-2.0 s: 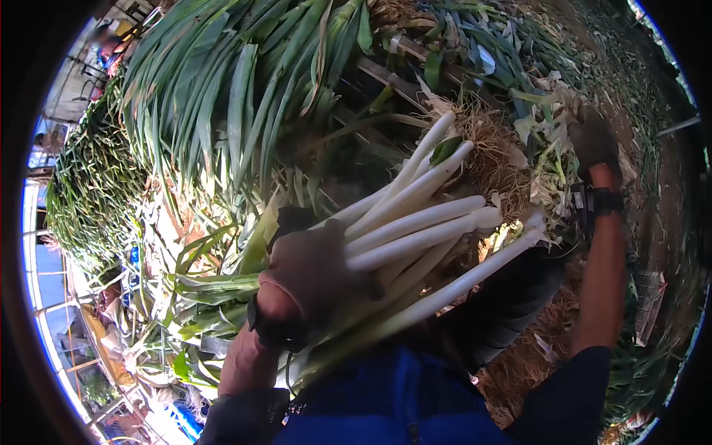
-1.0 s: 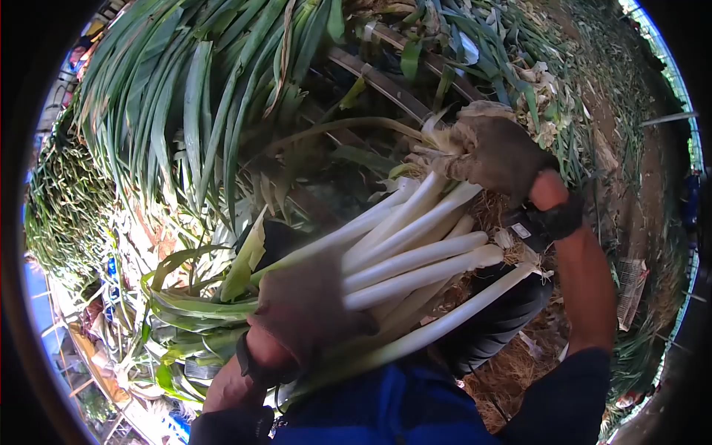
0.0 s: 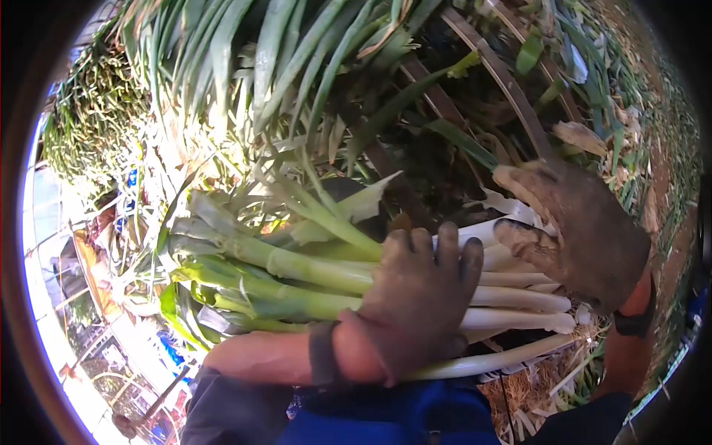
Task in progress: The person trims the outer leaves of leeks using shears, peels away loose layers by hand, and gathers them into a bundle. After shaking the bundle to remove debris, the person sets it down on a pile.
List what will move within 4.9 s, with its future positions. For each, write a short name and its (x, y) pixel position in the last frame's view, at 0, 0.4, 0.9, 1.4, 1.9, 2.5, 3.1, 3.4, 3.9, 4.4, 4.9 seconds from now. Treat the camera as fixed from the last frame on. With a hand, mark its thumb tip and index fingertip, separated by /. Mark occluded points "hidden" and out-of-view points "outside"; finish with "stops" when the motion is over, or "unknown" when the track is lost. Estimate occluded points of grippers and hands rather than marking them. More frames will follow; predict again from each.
bundle of leeks: (406, 289) (399, 300) (439, 295) (443, 283) (448, 267) (452, 258) (449, 254) (449, 255) (455, 250) (444, 258) (422, 273)
left hand: (459, 326)/(464, 245) (462, 315)/(463, 256) (455, 336)/(466, 256) (455, 303)/(468, 251) (451, 289)/(471, 254) (460, 283)/(476, 247) (448, 290)/(458, 232) (440, 302)/(451, 235) (422, 313)/(426, 217) (400, 323)/(384, 217) (377, 313)/(377, 216)
right hand: (505, 232)/(503, 181) (446, 147)/(442, 139) (628, 161)/(635, 156) (626, 179)/(628, 168) (524, 221)/(527, 213) (591, 163)/(595, 152) (627, 181)/(629, 170) (571, 179)/(563, 163) (588, 195)/(590, 176) (594, 202)/(598, 182) (533, 281)/(544, 247)

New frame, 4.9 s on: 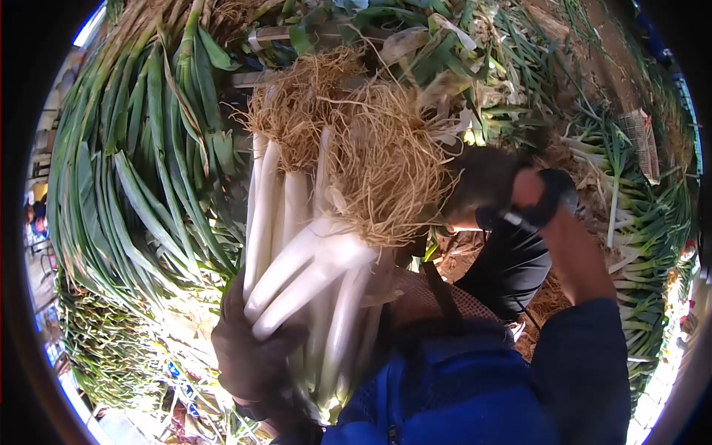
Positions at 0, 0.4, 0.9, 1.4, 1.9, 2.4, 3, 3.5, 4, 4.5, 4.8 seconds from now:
bundle of leeks: (311, 284) (310, 277) (289, 262) (281, 263) (281, 260) (274, 275) (314, 313) (297, 317) (300, 302) (310, 312) (319, 327)
left hand: (295, 334)/(249, 275) (294, 326)/(256, 281) (287, 308)/(253, 267) (285, 305)/(252, 267) (282, 297)/(250, 264) (269, 330)/(238, 290) (286, 352)/(262, 301) (256, 334)/(247, 305) (243, 313)/(239, 291) (263, 324)/(248, 298) (258, 323)/(251, 301)
right hand: (442, 195)/(426, 161) (402, 242)/(395, 207) (409, 26)/(408, 11) (414, 182)/(406, 160) (381, 46)/(383, 25) (415, 171)/(416, 149) (361, 329)/(343, 309) (394, 313)/(387, 294) (453, 98)/(457, 86) (382, 288)/(376, 276) (412, 282)/(393, 265)

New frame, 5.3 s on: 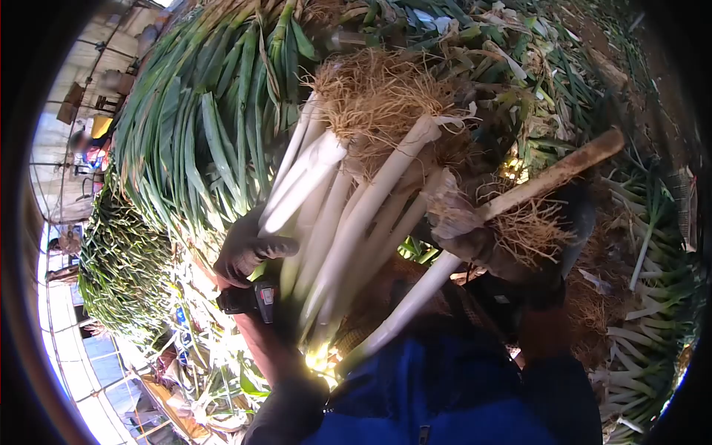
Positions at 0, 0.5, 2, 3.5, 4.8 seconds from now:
bundle of leeks: (339, 239) (305, 226) (351, 221) (332, 220) (349, 263)
left hand: (290, 241)/(288, 214) (335, 267)/(277, 167) (343, 265)/(290, 170) (347, 269)/(300, 160) (401, 324)/(415, 288)
right hand: (500, 235)/(489, 220) (347, 176)/(336, 141) (457, 109)/(467, 96) (482, 51)/(492, 2) (353, 195)/(375, 177)

